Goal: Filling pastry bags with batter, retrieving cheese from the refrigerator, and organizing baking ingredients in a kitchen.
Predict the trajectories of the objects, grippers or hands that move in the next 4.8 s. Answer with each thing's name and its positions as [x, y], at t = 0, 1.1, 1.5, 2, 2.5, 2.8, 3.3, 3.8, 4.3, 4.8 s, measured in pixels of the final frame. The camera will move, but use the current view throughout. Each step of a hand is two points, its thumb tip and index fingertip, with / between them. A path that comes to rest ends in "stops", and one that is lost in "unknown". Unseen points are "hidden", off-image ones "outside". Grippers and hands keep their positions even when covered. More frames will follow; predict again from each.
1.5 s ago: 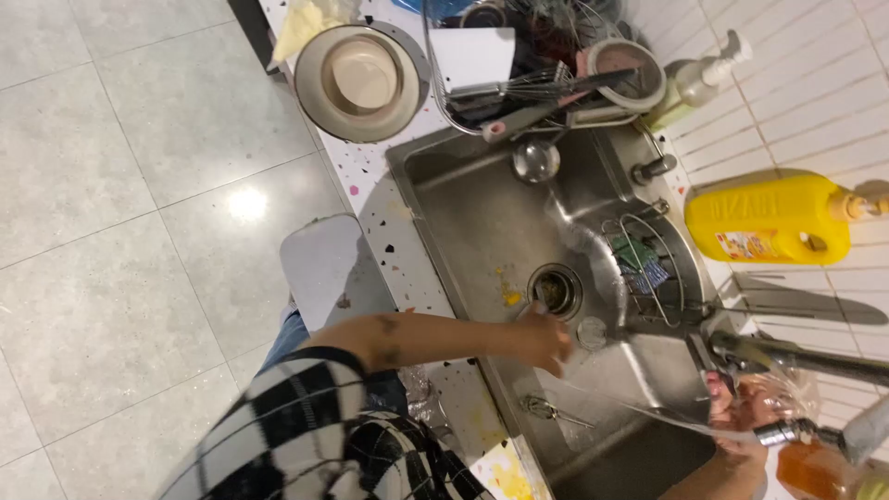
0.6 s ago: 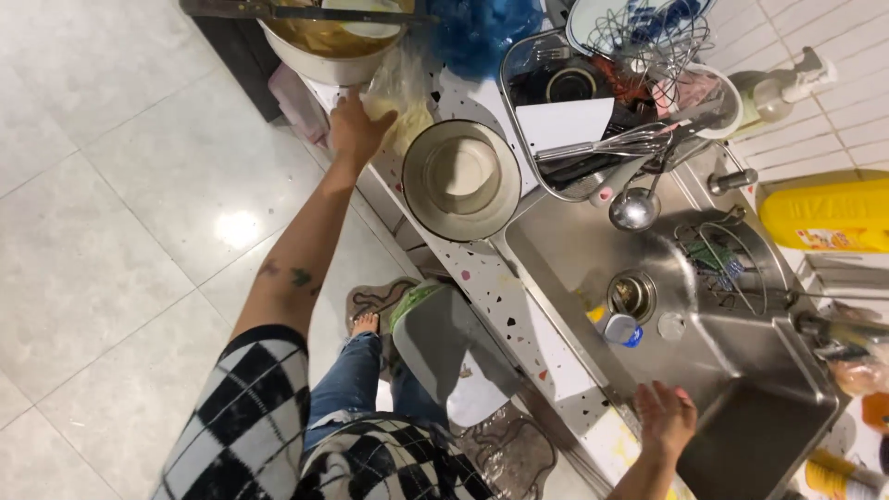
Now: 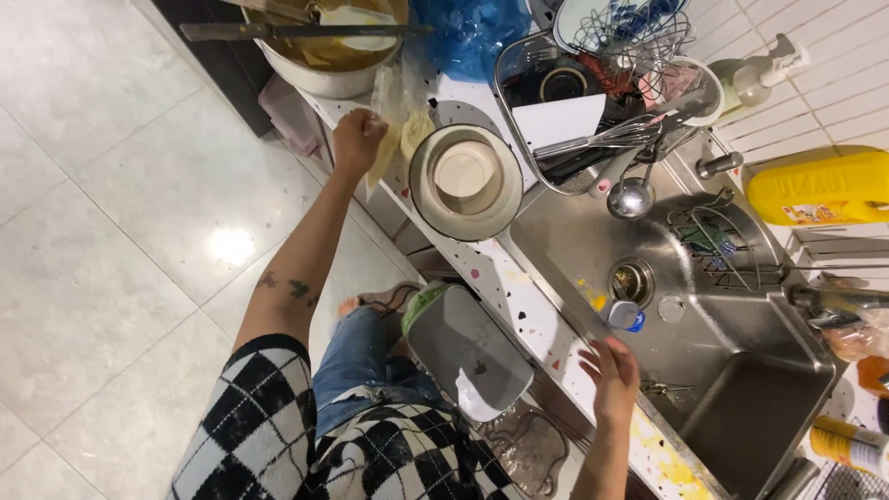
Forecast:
long serrated knife with black handle: [306, 31] [306, 31] [325, 137] [344, 143] [407, 136] [584, 305] [589, 337] [566, 337] [557, 277] [557, 277]
white spatula with wooden handle: [326, 17] [326, 17] [326, 17] [351, 142] [386, 155] [536, 323] [567, 325] [468, 170] [389, 66] [387, 36]
clear piping bag of cream: [386, 128] [383, 231] [383, 231] [383, 231] [383, 231] [383, 231] [383, 231] [383, 231] [383, 231] [431, 169]
small clear glass bowl: hidden [305, 84] [305, 84] [305, 84] [283, 11] outside [313, 36] stops
left hand: [384, 127]/[373, 120] [290, 57]/[289, 50] [260, 145]/[244, 108] [275, 148]/[279, 137] [260, 35]/[262, 16] [284, 41]/[287, 16] [481, 354]/[475, 348] [390, 240]/[398, 229] [363, 154]/[360, 152] [363, 144]/[345, 104]
right hand: [605, 353]/[606, 342] [290, 163]/[282, 163] [283, 142]/[267, 148] [299, 149]/[298, 156] [369, 224]/[369, 212] [489, 358]/[490, 344] [540, 362]/[535, 350] [598, 367]/[614, 371] [408, 174]/[434, 158] [440, 175]/[447, 169]

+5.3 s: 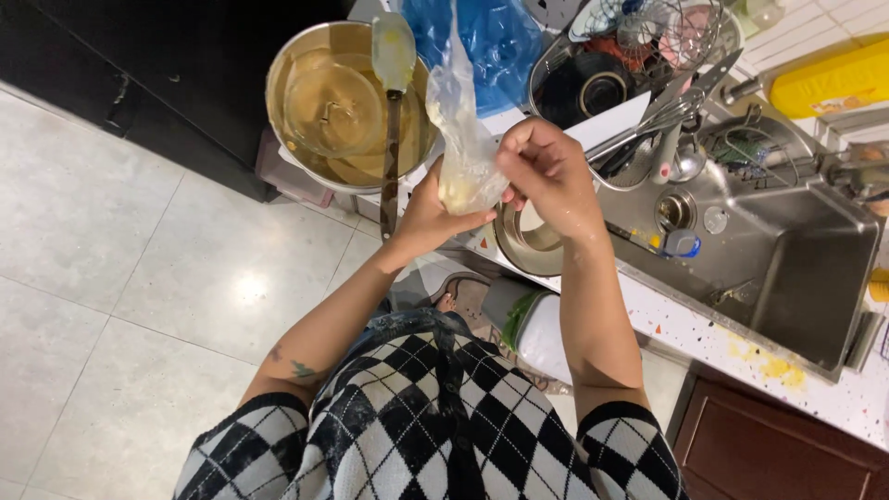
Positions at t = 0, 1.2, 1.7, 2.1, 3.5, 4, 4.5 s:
clear piping bag of cream: hidden [224, 184] [195, 171] [171, 143] [340, 104] [363, 95] [385, 98]
left hand: [491, 222]/[469, 150] [377, 118]/[417, 113] [370, 100]/[431, 95] [381, 118]/[414, 129] [395, 72]/[378, 81] [412, 81]/[380, 70] [399, 79]/[384, 77]
right hand: [500, 156]/[510, 152] [461, 189]/[469, 175] [449, 137]/[459, 140] [412, 73]/[421, 76] [398, 31]/[402, 39] [391, 42]/[398, 46] [395, 37]/[406, 42]

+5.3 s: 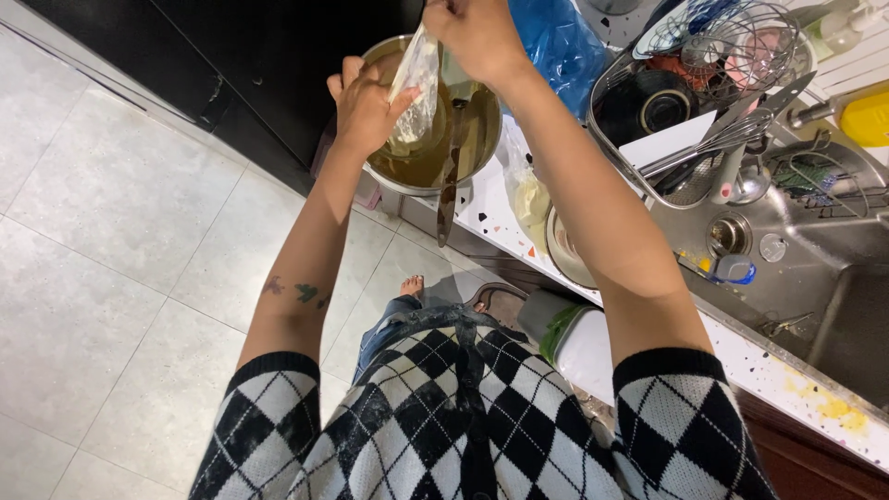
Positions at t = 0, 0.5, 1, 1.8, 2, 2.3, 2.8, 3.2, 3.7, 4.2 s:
clear piping bag of cream: [415, 86] [404, 105] [405, 94] [409, 76] [410, 75] [411, 76] [411, 78] [409, 78] [403, 83] [402, 86]
left hand: [419, 97]/[406, 80] [412, 67]/[399, 52] [423, 72]/[404, 70] [420, 81]/[405, 81] [419, 84]/[409, 81] [419, 88]/[408, 84] [416, 95]/[399, 92] [412, 100]/[390, 97] [409, 104]/[383, 101] [403, 105]/[381, 102]
right hand: [432, 7]/[441, 15] [412, 43]/[416, 39] [427, 23]/[431, 34] outside/[442, 23] outside/[449, 25] outside/[448, 26] outside/[451, 29] [431, 3]/[451, 33] [431, 7]/[443, 33] [434, 13]/[457, 36]

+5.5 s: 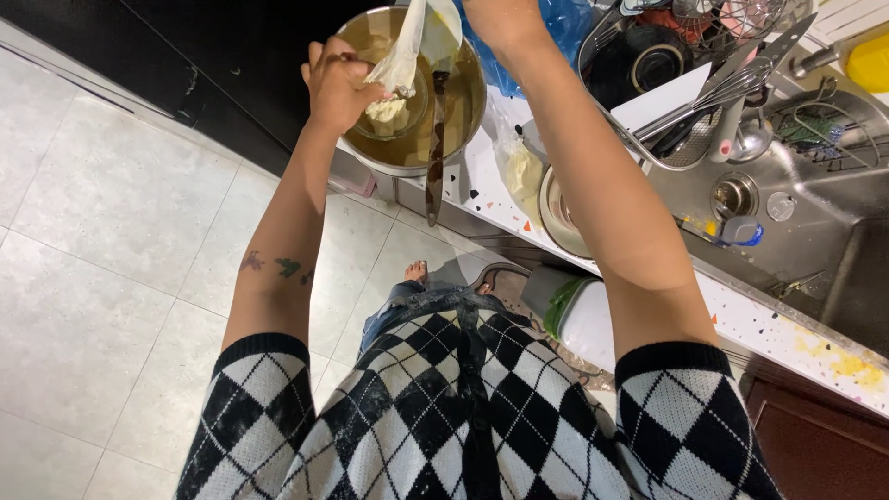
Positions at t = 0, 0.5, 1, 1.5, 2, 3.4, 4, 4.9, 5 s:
clear piping bag of cream: [401, 56] [482, 64] [593, 76] [624, 219] [601, 203] [564, 196] stops
clear piping bag of cream: [520, 169] [520, 169] [520, 169] [566, 175] [565, 176] [485, 276] [480, 263] stops
small clear glass bowl: [390, 100] [382, 91] [396, 82] [436, 97] [436, 97] [465, 102] stops
left hand: [387, 96]/[369, 79] [369, 118]/[339, 53] [392, 112]/[372, 40] [564, 181]/[536, 157] [564, 167]/[548, 166] [471, 286]/[473, 280] [462, 267]/[467, 261] stops

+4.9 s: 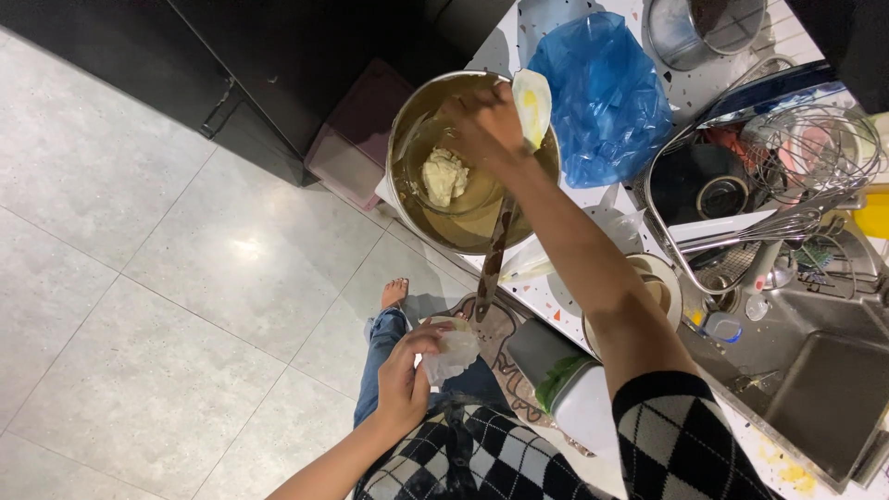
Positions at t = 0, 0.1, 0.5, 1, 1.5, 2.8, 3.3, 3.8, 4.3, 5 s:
clear piping bag of cream: [449, 350] [448, 349] [442, 350] [457, 316] [627, 363] [611, 370] [578, 347] [571, 324] [523, 256] [507, 259]
small clear glass bowl: [451, 165] [451, 166] [466, 186] stops
left hand: [431, 355]/[435, 349] [431, 355]/[435, 348] [422, 350]/[428, 347] [418, 304]/[421, 288] [531, 279]/[535, 264] [574, 281]/[549, 264] [514, 240]/[517, 226] [573, 300]/[556, 241] [546, 251]/[552, 237] [522, 243]/[548, 231]
right hand: [441, 138]/[446, 104] [448, 138]/[446, 107] [463, 118]/[458, 105] [564, 211]/[548, 175] [558, 318]/[562, 257] [661, 250]/[646, 263] [678, 231]/[667, 243] [663, 212]/[643, 221] [600, 173]/[567, 174] [513, 180]/[512, 182]

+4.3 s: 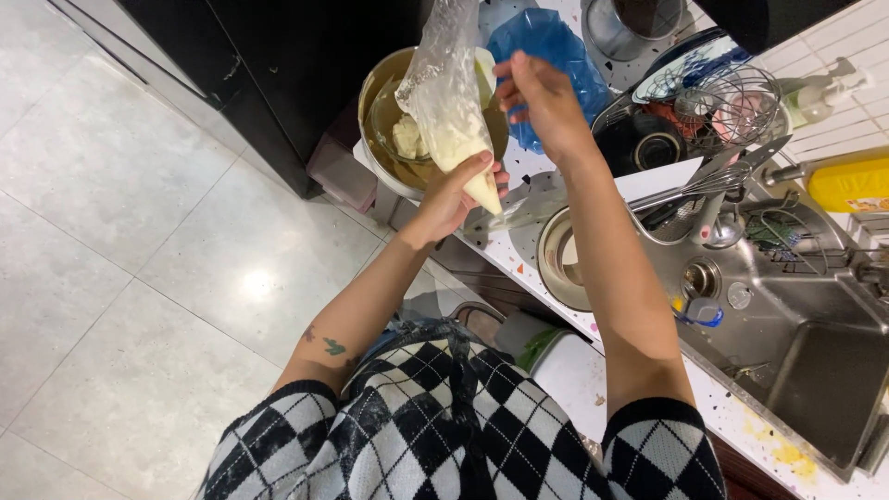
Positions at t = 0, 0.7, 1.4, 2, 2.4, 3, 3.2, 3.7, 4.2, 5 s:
clear piping bag of cream: [451, 118] [443, 133] [437, 150] [431, 148] [422, 151] [425, 150] [429, 134] [456, 117] stops
left hand: [485, 157]/[493, 155] [462, 146]/[489, 145] [437, 143]/[476, 161] [444, 138]/[465, 143] [429, 126]/[457, 133] [364, 158]/[374, 164] [353, 160]/[358, 160] [395, 189]/[395, 181] [451, 146]/[484, 155] [450, 143]/[462, 146]
right hand: [520, 55]/[498, 76] [457, 101]/[459, 112] [447, 134]/[451, 143] [483, 174]/[467, 126] [452, 133]/[439, 125] [443, 87]/[432, 88] [469, 63]/[450, 65] [549, 50]/[516, 54] [553, 107]/[519, 108] [534, 141]/[520, 152]

